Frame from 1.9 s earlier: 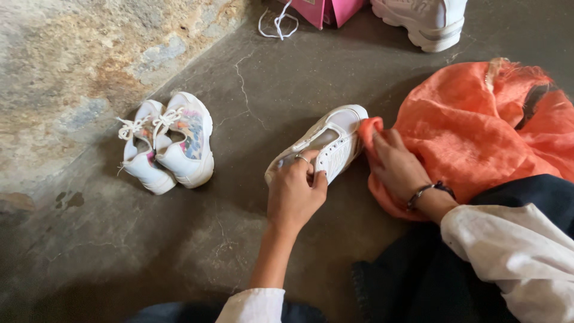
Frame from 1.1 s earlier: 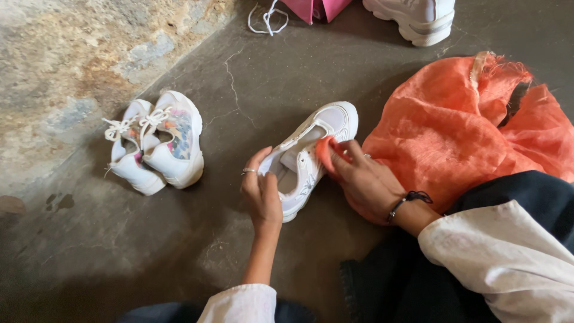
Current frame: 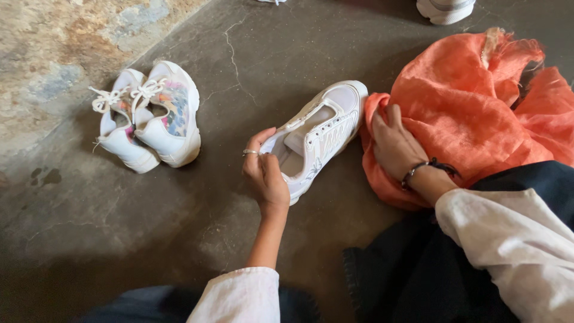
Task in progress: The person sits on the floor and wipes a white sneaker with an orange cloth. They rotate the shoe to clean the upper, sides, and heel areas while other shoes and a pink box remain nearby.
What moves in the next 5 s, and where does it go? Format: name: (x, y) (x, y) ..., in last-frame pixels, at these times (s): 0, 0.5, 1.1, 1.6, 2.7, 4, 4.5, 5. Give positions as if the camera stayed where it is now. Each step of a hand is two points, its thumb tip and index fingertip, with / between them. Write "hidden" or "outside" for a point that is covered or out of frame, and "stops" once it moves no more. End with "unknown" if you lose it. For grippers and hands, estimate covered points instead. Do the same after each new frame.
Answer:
orange cloth: (468, 115) (469, 125) (470, 116) (466, 122) (471, 119) (464, 125) (477, 114) (464, 127)
left hand: (268, 157)/(272, 130) (271, 154)/(272, 130) (272, 156)/(272, 129) (272, 159)/(270, 133) (273, 156)/(273, 131) (277, 149)/(274, 127) stops
right hand: (377, 139)/(374, 118) (345, 190)/(335, 165) (365, 149)/(366, 122) (362, 165)/(357, 134) (369, 149)/(374, 144) (328, 179)/(335, 167) (364, 121)/(363, 106) (320, 186)/(317, 168)

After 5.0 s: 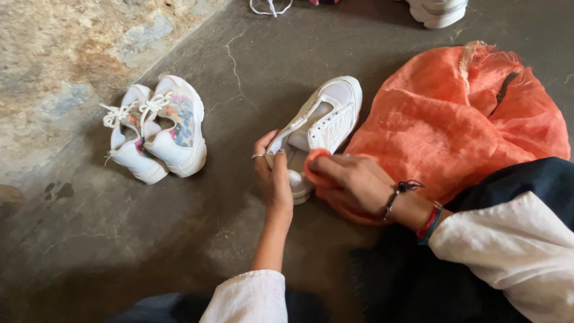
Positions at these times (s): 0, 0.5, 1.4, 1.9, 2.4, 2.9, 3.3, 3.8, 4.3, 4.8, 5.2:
white laceless sneaker: (319, 132) (317, 135) (314, 134) (313, 136) (313, 137) (311, 131) (307, 132) (305, 131) stops
orange cloth: (456, 124) (468, 117) (465, 114) (466, 119) (462, 118) (447, 132) (451, 118) (445, 117) (428, 138) (443, 114) (433, 117)
left hand: (280, 153)/(276, 132) (281, 154)/(278, 133) (281, 154)/(277, 133) (279, 155)/(277, 133) (277, 154)/(274, 134) (278, 150)/(274, 133) (278, 153)/(270, 132) (273, 146)/(269, 130) (273, 142)/(269, 130) (278, 145)/(271, 129) (279, 142)/(271, 127)
right hand: (321, 188)/(317, 170) (359, 136)/(351, 107) (374, 126)/(363, 96) (357, 143)/(337, 122) (371, 139)/(362, 108) (343, 178)/(323, 154) (362, 143)/(359, 130) (353, 154)/(350, 116) (347, 206)/(327, 173) (374, 129)/(371, 90) (352, 155)/(332, 117)

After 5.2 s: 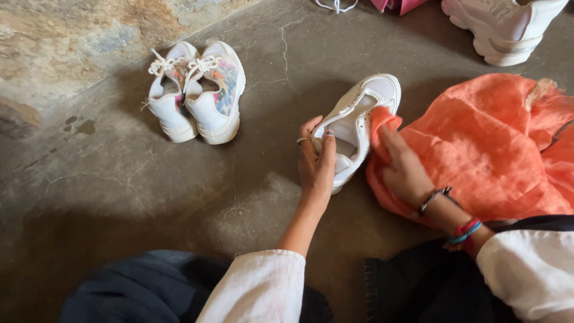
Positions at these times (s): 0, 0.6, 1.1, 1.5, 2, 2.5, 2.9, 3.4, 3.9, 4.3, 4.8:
white laceless sneaker: (355, 127) (353, 127) (352, 126) (353, 127) (352, 124) (349, 122) (349, 120) (349, 115) (331, 110) stops
orange cloth: (484, 148) (484, 154) (479, 145) (482, 157) (485, 143) (454, 158) (471, 151) (475, 152) stops
left hand: (328, 134)/(320, 119) (322, 137)/(318, 120) (321, 136)/(315, 119) (319, 138)/(316, 119) (318, 134)/(315, 117) (327, 134)/(326, 118) (357, 156)/(332, 134) (364, 150)/(338, 139) (353, 153)/(335, 133) (329, 153)/(322, 119) (325, 156)/(324, 121)
right hand: (389, 167)/(379, 125) (383, 169)/(370, 136) (390, 157)/(379, 120) (368, 180)/(359, 147) (393, 148)/(393, 123) (372, 199)/(361, 171) (386, 170)/(380, 128) (383, 183)/(384, 135) (365, 189)/(366, 155) (380, 183)/(384, 143) (362, 197)/(357, 169)

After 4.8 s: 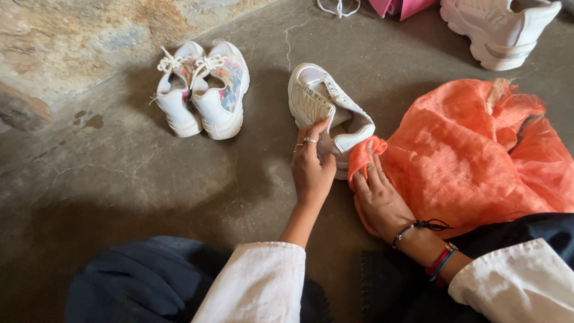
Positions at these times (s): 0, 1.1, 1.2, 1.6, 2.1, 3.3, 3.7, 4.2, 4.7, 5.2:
left hand: (326, 154)/(326, 119) (316, 149)/(322, 115) (322, 149)/(325, 117) (344, 145)/(333, 135) (347, 143)/(334, 130) (353, 151)/(333, 125) (352, 152)/(332, 126) (353, 152)/(332, 126) (352, 153)/(333, 128) (355, 160)/(334, 126)
right hand: (360, 195)/(356, 168) (351, 197)/(339, 177) (351, 203)/(331, 181) (376, 175)/(372, 173) (379, 176)/(372, 150) (385, 179)/(359, 155) (384, 180)/(361, 159) stops

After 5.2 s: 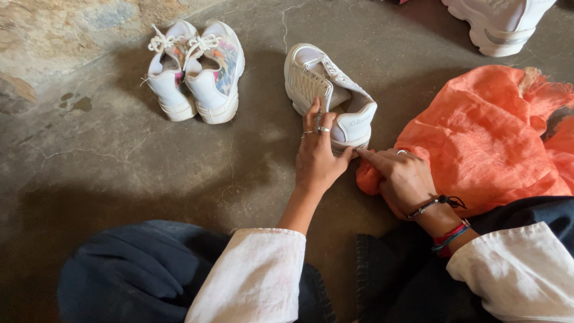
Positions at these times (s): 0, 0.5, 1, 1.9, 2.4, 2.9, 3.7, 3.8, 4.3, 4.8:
white laceless sneaker: (329, 95) (327, 95) (330, 93) (361, 104) (351, 104) (344, 100) (339, 102) (337, 100) (350, 101) (362, 94)
orange cloth: (480, 136) (480, 134) (482, 139) (486, 137) (483, 142) (477, 141) (484, 133) (476, 130) (471, 138) (486, 127)
left hand: (354, 149)/(334, 113) (352, 147)/(335, 112) (342, 146)/(334, 114) (360, 138)/(345, 128) (359, 136)/(338, 124) (363, 138)/(340, 134) (375, 131)/(343, 129) (375, 127)/(341, 126) (359, 124)/(352, 120) (370, 130)/(362, 118)
right hand: (383, 170)/(358, 149) (416, 137)/(418, 114) (359, 170)/(358, 152) (382, 143)/(403, 105) (373, 174)/(386, 140) (354, 181)/(349, 171) (402, 142)/(415, 113) (387, 142)/(403, 107) (372, 163)/(374, 137) (404, 123)/(407, 100)

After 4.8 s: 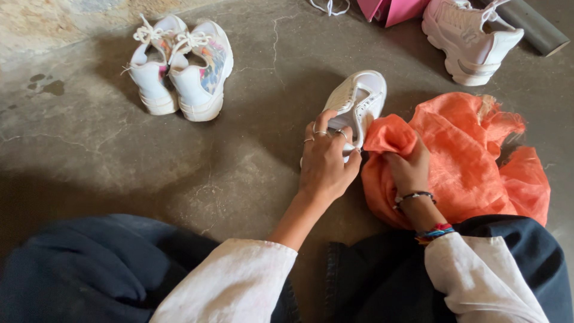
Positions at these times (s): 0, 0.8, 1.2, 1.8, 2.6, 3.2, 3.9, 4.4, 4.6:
white laceless sneaker: (351, 117) (341, 142) (343, 131) (337, 145) (324, 148) (338, 141) (345, 135) (354, 128) (353, 130)
orange cloth: (459, 161) (460, 170) (466, 162) (471, 182) (419, 192) (483, 175) (488, 170) (454, 166) (455, 164)
left hand: (356, 152)/(349, 140) (320, 163)/(311, 148) (336, 152)/(319, 107) (314, 146)/(295, 111) (309, 146)/(289, 115) (310, 141)/(295, 105) (320, 135)/(298, 107) (332, 134)/(302, 113) (329, 139)/(301, 114)
right hand: (386, 149)/(390, 128) (386, 164)/(379, 157) (386, 152)/(400, 126) (428, 154)/(456, 138) (345, 199)/(331, 177) (409, 147)/(423, 129) (389, 162)/(387, 147) (342, 177)/(344, 154) (333, 190)/(328, 174)

